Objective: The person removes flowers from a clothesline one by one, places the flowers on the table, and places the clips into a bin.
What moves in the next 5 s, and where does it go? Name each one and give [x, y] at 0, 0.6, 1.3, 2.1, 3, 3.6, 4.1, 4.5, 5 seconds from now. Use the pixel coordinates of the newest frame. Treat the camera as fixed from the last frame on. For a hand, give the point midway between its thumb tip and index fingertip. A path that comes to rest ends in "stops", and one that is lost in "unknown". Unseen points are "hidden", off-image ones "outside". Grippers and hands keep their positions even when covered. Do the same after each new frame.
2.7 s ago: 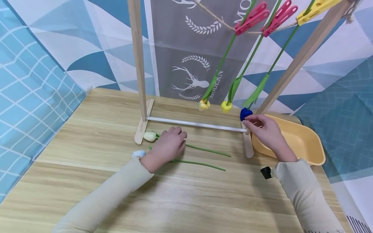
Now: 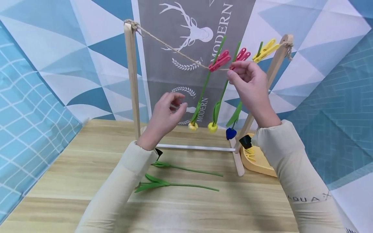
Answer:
pale yellow tulip: [203, 93] [203, 93] [203, 93] [203, 91] [199, 88] [187, 89] [181, 103] [176, 125] [172, 144]
red clothespin: [220, 61] [220, 61] [219, 62] [219, 61] [220, 63] [228, 56] [242, 64] [257, 83] [265, 103]
left hand: [182, 101] [193, 83] [205, 78] [207, 80] [204, 79] [193, 82] [191, 98] [194, 118] [189, 143]
right hand: [227, 67] [224, 53] [221, 51] [221, 49] [220, 57] [231, 50] [247, 56] [262, 78] [270, 100]

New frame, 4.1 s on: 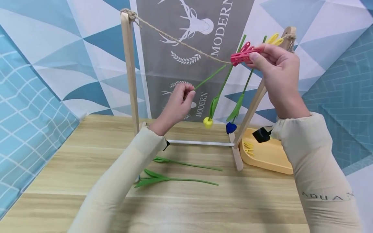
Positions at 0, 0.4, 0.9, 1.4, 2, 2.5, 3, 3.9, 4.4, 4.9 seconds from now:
pale yellow tulip: [181, 98] [176, 121] [171, 139] [162, 154] [160, 174] [159, 181] [156, 183] [151, 183] stops
red clothespin: [244, 57] [259, 77] [266, 98] [267, 118] [259, 140] [257, 143] [256, 142] [250, 139] stops
left hand: [191, 92] [194, 113] [189, 139] [182, 157] [179, 180] [178, 189] [177, 192] [175, 193] stops
right hand: [249, 49] [264, 72] [271, 95] [272, 116] [261, 139] [259, 141] [257, 140] [254, 138] [252, 139] [251, 140]

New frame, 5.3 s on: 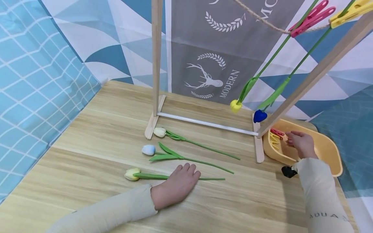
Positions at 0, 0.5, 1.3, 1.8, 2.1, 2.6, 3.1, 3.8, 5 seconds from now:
pale yellow tulip: [168, 177] [190, 200] stops
bright yellow tulip: [265, 67] [265, 67] [265, 67] [265, 67] [265, 67] [265, 67] [265, 67] [265, 67] [264, 75]
left hand: [190, 180] [189, 180] [184, 166] [186, 142] [191, 129] [205, 113] [221, 94] [253, 51] [284, 51]
right hand: [288, 132] [285, 129] [267, 132] [263, 123] [264, 113] [264, 103] [278, 83] [325, 21] outside

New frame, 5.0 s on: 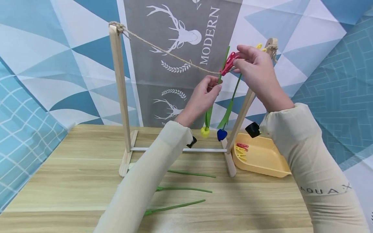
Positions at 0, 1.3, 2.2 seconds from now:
bright yellow tulip: [213, 100] [201, 102] [176, 150]
red clothespin: [230, 64] [238, 60] [260, 105]
left hand: [219, 83] [208, 90] [192, 152]
right hand: [232, 50] [244, 49] [266, 100]

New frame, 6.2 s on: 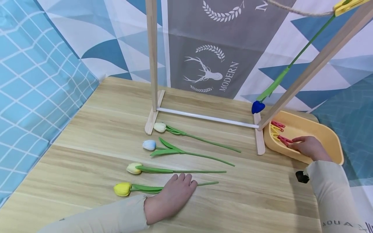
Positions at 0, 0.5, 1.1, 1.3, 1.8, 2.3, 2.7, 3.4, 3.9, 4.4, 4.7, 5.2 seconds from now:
bright yellow tulip: [163, 188] [167, 189] [171, 192] stops
yellow clothespin: [350, 6] [350, 6] [350, 6] [350, 6] [350, 6] [350, 6] [350, 6] [350, 6] [344, 3] [342, 4] [341, 5] [344, 3]
left hand: [185, 190] [188, 196] [191, 180] [192, 163] [198, 116] [207, 87] [217, 69] [263, 42] [287, 34] [305, 34] [312, 32] [317, 30]

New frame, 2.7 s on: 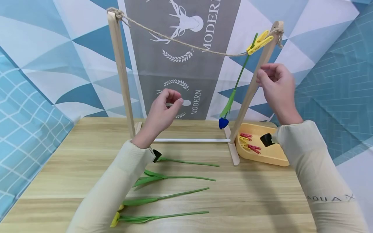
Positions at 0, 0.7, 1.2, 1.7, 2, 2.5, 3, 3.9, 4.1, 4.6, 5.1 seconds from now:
dark blue tulip: [235, 87] [235, 87] [235, 87] [235, 87] [235, 87] [237, 90] [232, 90] [219, 87] [214, 95] [195, 127] [161, 148]
yellow clothespin: [260, 43] [260, 43] [257, 45] [256, 45] [256, 45] [256, 44] [257, 46] [272, 32] [283, 35] [281, 77] [269, 122]
left hand: [177, 98] [206, 75] [222, 69] [234, 67] [238, 65] [241, 64] [243, 65] [233, 67] [232, 79] [218, 124] [187, 152]
right hand: [259, 67] [269, 35] [263, 32] [262, 33] [262, 33] [262, 35] [262, 37] [282, 25] [295, 29] [286, 75] [272, 121]

